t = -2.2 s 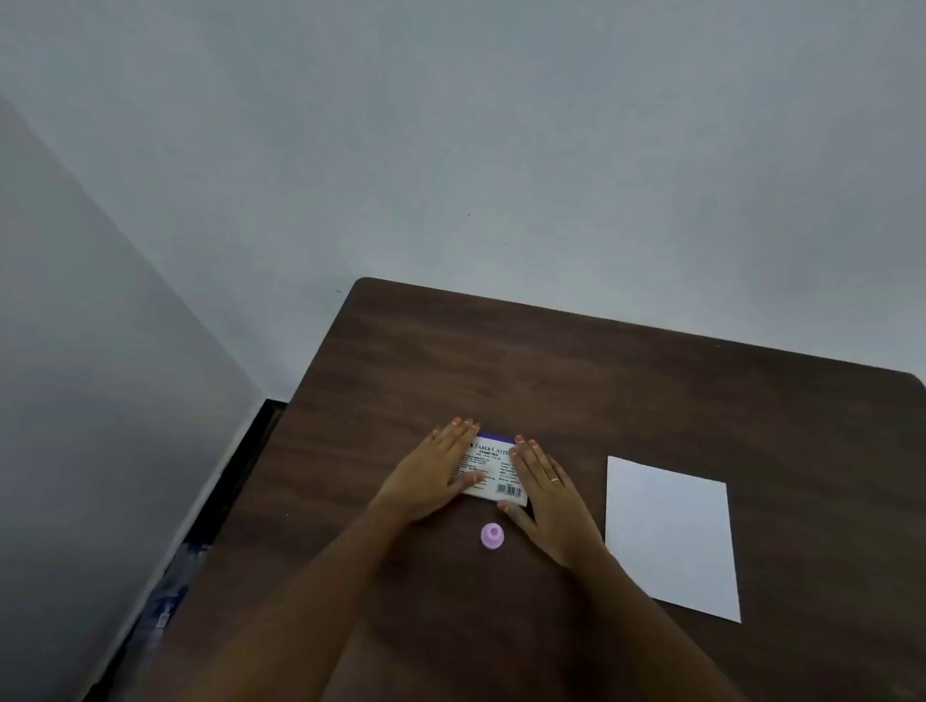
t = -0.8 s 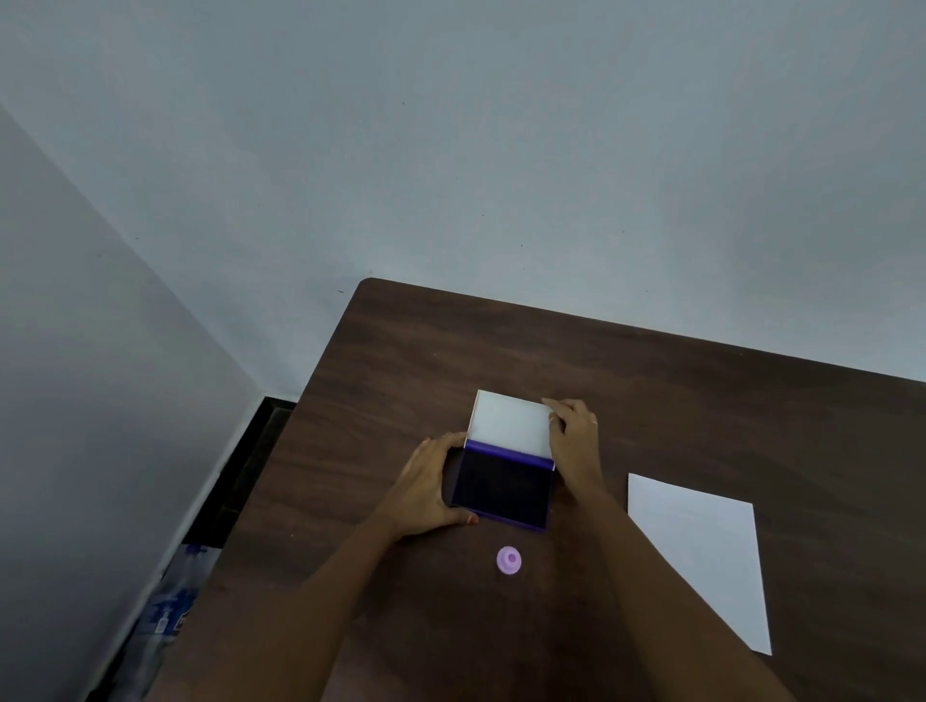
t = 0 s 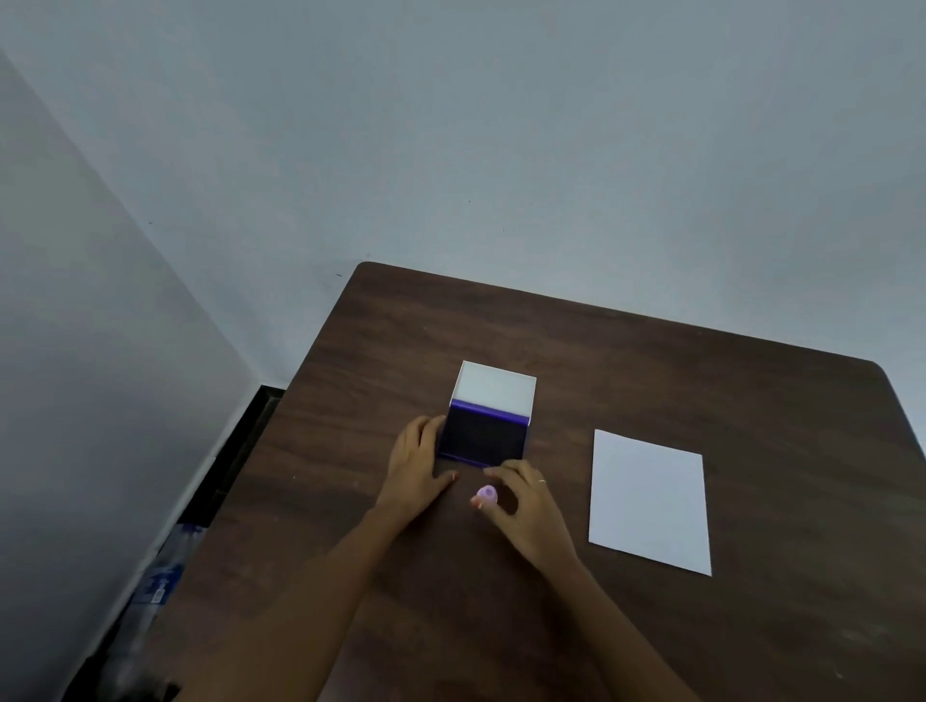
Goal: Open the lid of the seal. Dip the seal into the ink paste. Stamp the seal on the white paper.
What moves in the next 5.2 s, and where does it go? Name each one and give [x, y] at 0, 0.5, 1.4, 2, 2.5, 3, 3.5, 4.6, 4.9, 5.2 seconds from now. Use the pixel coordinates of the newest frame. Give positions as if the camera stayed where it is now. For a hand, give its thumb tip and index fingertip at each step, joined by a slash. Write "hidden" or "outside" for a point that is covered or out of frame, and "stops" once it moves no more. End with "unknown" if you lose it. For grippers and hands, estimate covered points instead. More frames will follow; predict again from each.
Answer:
small pink seal stamp: [486, 496] [508, 472] [549, 477] [514, 439] [468, 427] [465, 429] [464, 431] [568, 410] [643, 434] [623, 433]
round seal cap with yellow smiley: hidden [504, 468] [480, 493] stops
left hand: [455, 472]/[443, 415] [504, 498]/[505, 455] [482, 503]/[490, 477] [459, 459]/[456, 426] [456, 464]/[445, 418] [458, 464]/[444, 413] [458, 464]/[445, 416] [492, 428]/[498, 407] [598, 481]/[601, 444] [604, 477]/[582, 434]
right hand: [477, 494]/[483, 472] [512, 477]/[500, 465] [546, 478]/[540, 468] [514, 438]/[511, 427] [468, 424]/[465, 425] [452, 424]/[462, 423] [464, 410]/[468, 424] [569, 407]/[560, 407] [643, 423]/[637, 431] [623, 425]/[622, 430]

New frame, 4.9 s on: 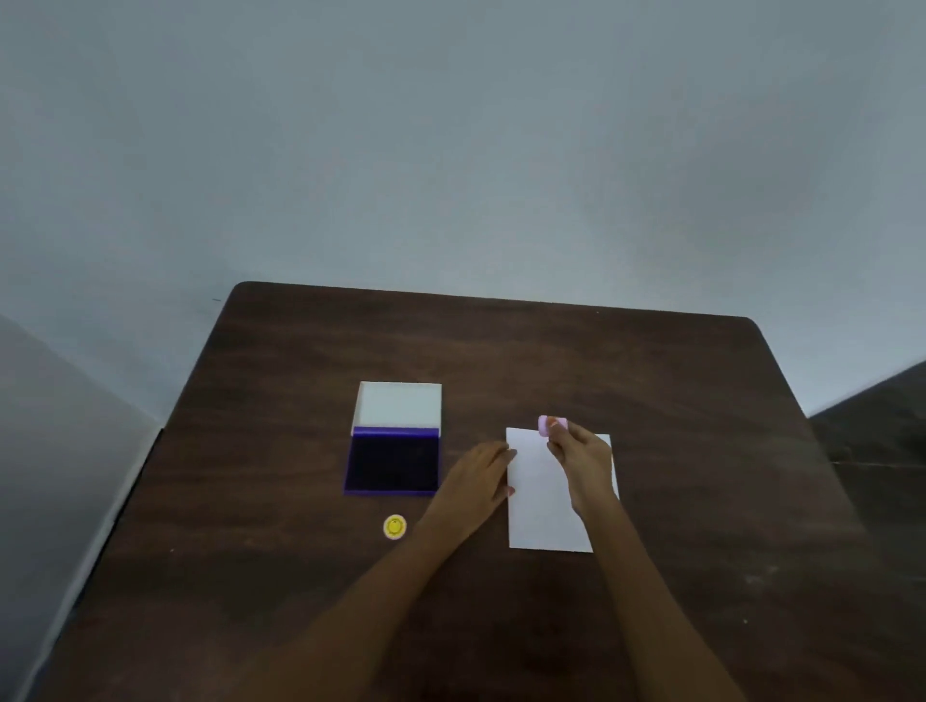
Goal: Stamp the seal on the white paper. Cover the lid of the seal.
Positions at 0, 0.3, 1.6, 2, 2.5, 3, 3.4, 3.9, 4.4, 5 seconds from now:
small pink seal stamp: [550, 426] [532, 427] [512, 442] [512, 442] [520, 437] [596, 427] [547, 437] [460, 472] [527, 460] [517, 468]
left hand: [512, 483]/[512, 443] [519, 476]/[495, 434] [510, 475]/[497, 437] [511, 478]/[502, 440] [512, 477]/[504, 436] [510, 476]/[505, 440] [477, 456]/[479, 429] [416, 535]/[419, 504] [505, 520]/[511, 485] [407, 525]/[391, 489]
right hand: [546, 417]/[543, 425] [530, 419]/[531, 423] [513, 424]/[516, 435] [515, 424]/[517, 432] [514, 432]/[521, 432] [605, 420]/[592, 428] [555, 425]/[546, 439] [465, 455]/[454, 470] [535, 446]/[527, 464] [519, 455]/[514, 461]

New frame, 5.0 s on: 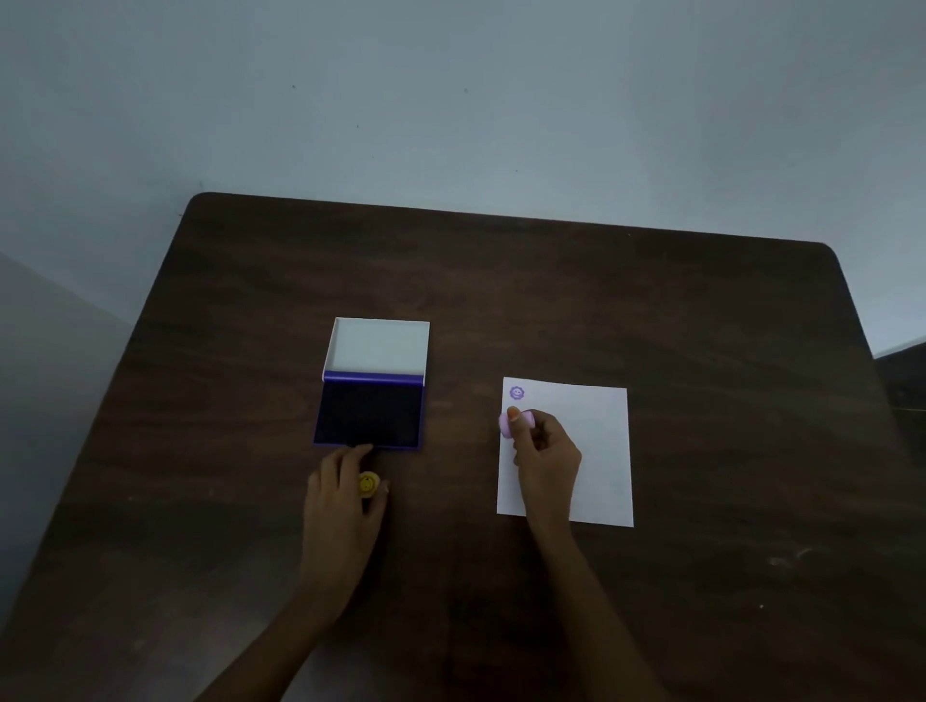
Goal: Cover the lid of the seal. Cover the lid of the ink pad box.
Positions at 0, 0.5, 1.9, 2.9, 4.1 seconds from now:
purple ink pad box with white hinged lid: [373, 382] [373, 382] [373, 382] [382, 381] [370, 409]
small pink seal stamp: [514, 423] [440, 454] [395, 478] [383, 475] [383, 475]
left hand: [383, 483]/[366, 443] [382, 471]/[393, 457] [343, 468]/[349, 450] [324, 357]/[329, 337] [318, 445]/[322, 412]
right hand: [515, 411]/[509, 417] [437, 443]/[430, 452] [379, 482]/[384, 470] [435, 363]/[438, 348] [407, 441]/[407, 412]

